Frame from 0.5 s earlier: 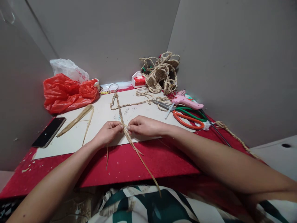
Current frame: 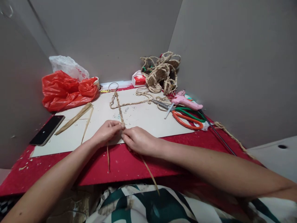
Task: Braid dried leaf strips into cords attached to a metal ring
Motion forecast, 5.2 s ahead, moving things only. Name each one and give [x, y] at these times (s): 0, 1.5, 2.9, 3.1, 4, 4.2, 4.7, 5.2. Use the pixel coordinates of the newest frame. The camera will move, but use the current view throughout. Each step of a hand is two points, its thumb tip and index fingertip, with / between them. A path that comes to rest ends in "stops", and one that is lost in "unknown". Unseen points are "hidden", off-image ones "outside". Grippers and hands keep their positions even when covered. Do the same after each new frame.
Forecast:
braided leaf cord: [121, 115] [121, 117] [120, 115] [121, 116] [119, 114] [118, 113] [116, 118] [117, 117]
left hand: [126, 127]/[121, 132] [122, 144]/[124, 140] [124, 128]/[120, 133] [125, 128]/[122, 135] [126, 128]/[122, 133] [125, 130]/[125, 138] [115, 135]/[116, 138] [115, 130]/[116, 135]

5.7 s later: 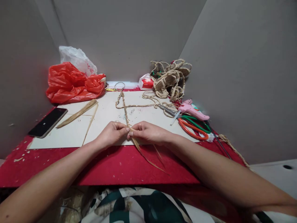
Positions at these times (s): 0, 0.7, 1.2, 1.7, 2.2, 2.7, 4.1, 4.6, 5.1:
braided leaf cord: [126, 114] [121, 119] [118, 116] [123, 117] [126, 117] [127, 117] [124, 115] [125, 116] [126, 115]
thin dried leaf strip: [90, 124] [91, 125] [105, 101] [142, 136] [138, 139] [137, 140] hidden hidden hidden
left hand: [131, 129]/[131, 137] [127, 131]/[126, 138] [127, 130]/[127, 137] [128, 129]/[127, 134] [130, 129]/[129, 134] [131, 130]/[130, 135] [128, 129]/[125, 128] [129, 129]/[125, 129] [125, 133]/[128, 134]
right hand: [127, 134]/[131, 141] [93, 106]/[99, 107] [102, 84]/[102, 82] [137, 128]/[142, 129] [133, 134]/[138, 136] [130, 134]/[133, 138] [123, 126]/[124, 133] [124, 129]/[130, 137] [126, 133]/[126, 137]

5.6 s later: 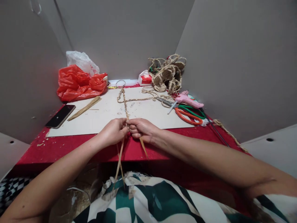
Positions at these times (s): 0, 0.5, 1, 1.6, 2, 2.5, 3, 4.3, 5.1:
braided leaf cord: [126, 108] [121, 114] [128, 106] [131, 107] [131, 107] [130, 106] [129, 109] [129, 107] [127, 108]
left hand: [127, 127]/[130, 126] [131, 121]/[129, 129] [132, 119]/[129, 124] [136, 120]/[133, 126] [137, 121]/[136, 126] [137, 121]/[136, 128] [134, 129]/[134, 134] [135, 120]/[132, 128] [134, 122]/[133, 126]
right hand: [126, 123]/[130, 124] [128, 126]/[134, 127] [131, 123]/[133, 128] [136, 123]/[139, 130] [134, 133]/[144, 139] [131, 120]/[138, 127] [132, 122]/[141, 126] [137, 122]/[140, 128] [134, 116]/[136, 119]

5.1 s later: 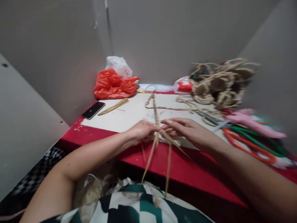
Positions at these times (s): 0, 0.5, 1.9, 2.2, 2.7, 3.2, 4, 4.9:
braided leaf cord: [155, 113] [157, 110] [158, 108] [157, 108] [158, 110] [158, 110] [159, 110] [162, 112]
bundle of dried leaf strips: [114, 107] [114, 107] [104, 102] [105, 106] [105, 106] [118, 113] [134, 126] [114, 98]
left hand: [161, 130]/[160, 134] [166, 132]/[157, 136] [116, 92]/[116, 91] [115, 97]/[112, 98] [115, 98]/[111, 94] [122, 99]/[121, 100] [153, 120]/[150, 116] [123, 90]/[121, 90]
right hand: [163, 123]/[164, 128] [157, 127]/[165, 135] [158, 124]/[168, 133] [157, 125]/[167, 132] [157, 126]/[168, 132] [156, 125]/[165, 132] [156, 124]/[155, 132] [158, 126]/[158, 131]

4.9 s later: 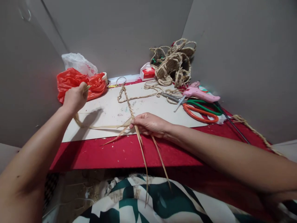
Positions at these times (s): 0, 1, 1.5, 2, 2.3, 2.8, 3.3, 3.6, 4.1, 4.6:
long dried leaf strip: [103, 128] [111, 149] [99, 109] [124, 153] [123, 153] [106, 155] hidden hidden hidden hidden
left hand: [88, 93]/[87, 94] [132, 124]/[128, 126] unknown

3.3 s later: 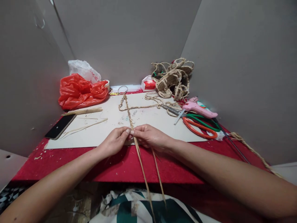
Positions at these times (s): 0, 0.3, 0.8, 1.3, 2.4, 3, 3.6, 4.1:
left hand: [133, 130]/[131, 139] [133, 129]/[129, 138] [132, 130]/[128, 131] [128, 133]/[127, 138] [129, 139]/[131, 138] [135, 136]/[135, 134] [134, 140]/[131, 145] [136, 137]/[133, 144]
right hand: [129, 131]/[133, 139] [131, 130]/[130, 138] [133, 131]/[130, 138] [130, 134]/[133, 142] [130, 139]/[137, 144] [133, 135]/[144, 143] [133, 140]/[142, 146] [137, 140]/[137, 147]

